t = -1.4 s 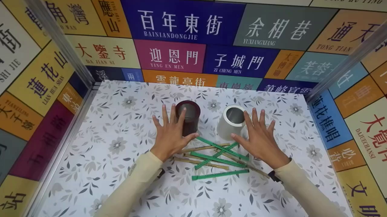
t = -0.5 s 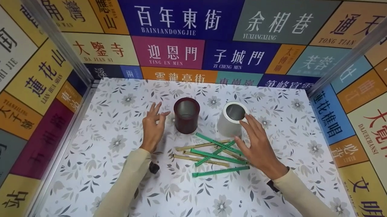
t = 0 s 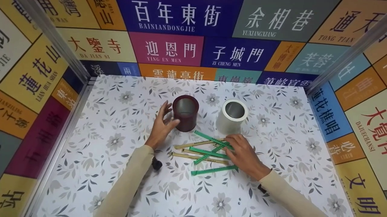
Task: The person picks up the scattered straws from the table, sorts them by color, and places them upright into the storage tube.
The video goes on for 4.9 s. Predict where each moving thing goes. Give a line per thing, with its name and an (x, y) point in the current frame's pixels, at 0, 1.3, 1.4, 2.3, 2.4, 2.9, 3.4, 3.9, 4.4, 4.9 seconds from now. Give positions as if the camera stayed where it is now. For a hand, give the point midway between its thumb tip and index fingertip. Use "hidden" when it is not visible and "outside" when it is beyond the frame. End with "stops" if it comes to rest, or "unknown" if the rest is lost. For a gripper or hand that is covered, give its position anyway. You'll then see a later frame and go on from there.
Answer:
green wrapped straw: (220, 142) (215, 133) (217, 129) (222, 87) (217, 87) (192, 109) (191, 104) stops
green wrapped straw: (216, 155) (216, 155) (216, 155) (216, 155) (216, 155) (216, 155) (216, 155) (217, 153) (217, 154) (220, 139)
left hand: (177, 107) (187, 110) stops
right hand: (228, 141) (222, 135) (223, 132) (220, 92) (215, 91) (205, 101) (211, 131) (217, 149) (219, 151) (220, 137)

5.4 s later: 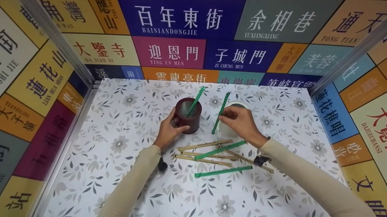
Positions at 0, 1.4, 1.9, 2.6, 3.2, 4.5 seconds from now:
green wrapped straw: (221, 113) (194, 113) (195, 108) stops
green wrapped straw: (221, 150) (221, 150) (221, 150) (220, 150) (220, 143) (205, 105)
right hand: (223, 114) (204, 110) (209, 131) (218, 148) (221, 142) (208, 105)

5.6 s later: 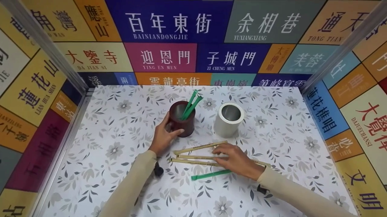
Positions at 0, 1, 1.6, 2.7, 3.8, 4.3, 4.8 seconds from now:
green wrapped straw: (220, 173) (218, 169) (209, 131) (190, 113) stops
left hand: (181, 116) (181, 116) (181, 117) (181, 117) (179, 123) (177, 133) (187, 150)
right hand: (216, 154) (219, 167) (214, 128) (200, 105) (231, 118) (241, 115) (237, 118)

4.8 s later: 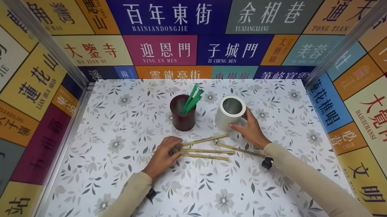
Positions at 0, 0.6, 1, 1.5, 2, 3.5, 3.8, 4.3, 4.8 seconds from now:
gold wrapped straw: (242, 151) (242, 151) (242, 151) (243, 151) (241, 152) (233, 88) (236, 86) (228, 99) (222, 110)
left hand: (187, 143) (217, 144) (227, 143) (235, 145) (233, 146) (233, 100) (238, 99) (234, 102) (218, 114)

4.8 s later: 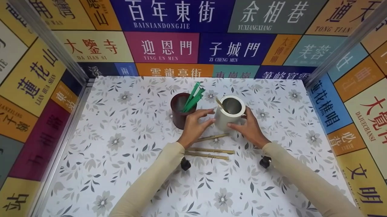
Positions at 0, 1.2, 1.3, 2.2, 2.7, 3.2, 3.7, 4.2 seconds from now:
gold wrapped straw: (203, 139) (203, 139) (203, 139) (208, 137) (229, 120) (240, 98) (237, 95) (233, 103)
left hand: (219, 113) (206, 137) (206, 137) (207, 134) (226, 120) (242, 102) (241, 96) (238, 99)

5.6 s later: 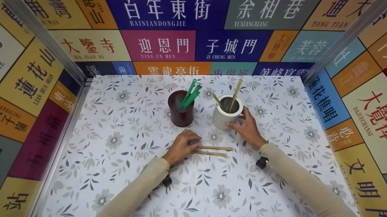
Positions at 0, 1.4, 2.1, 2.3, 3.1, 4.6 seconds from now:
gold wrapped straw: (205, 148) (205, 143) (210, 129) (218, 121) (230, 102) (223, 106)
left hand: (206, 139) (202, 140) (214, 127) (221, 121) (235, 100) (213, 130)

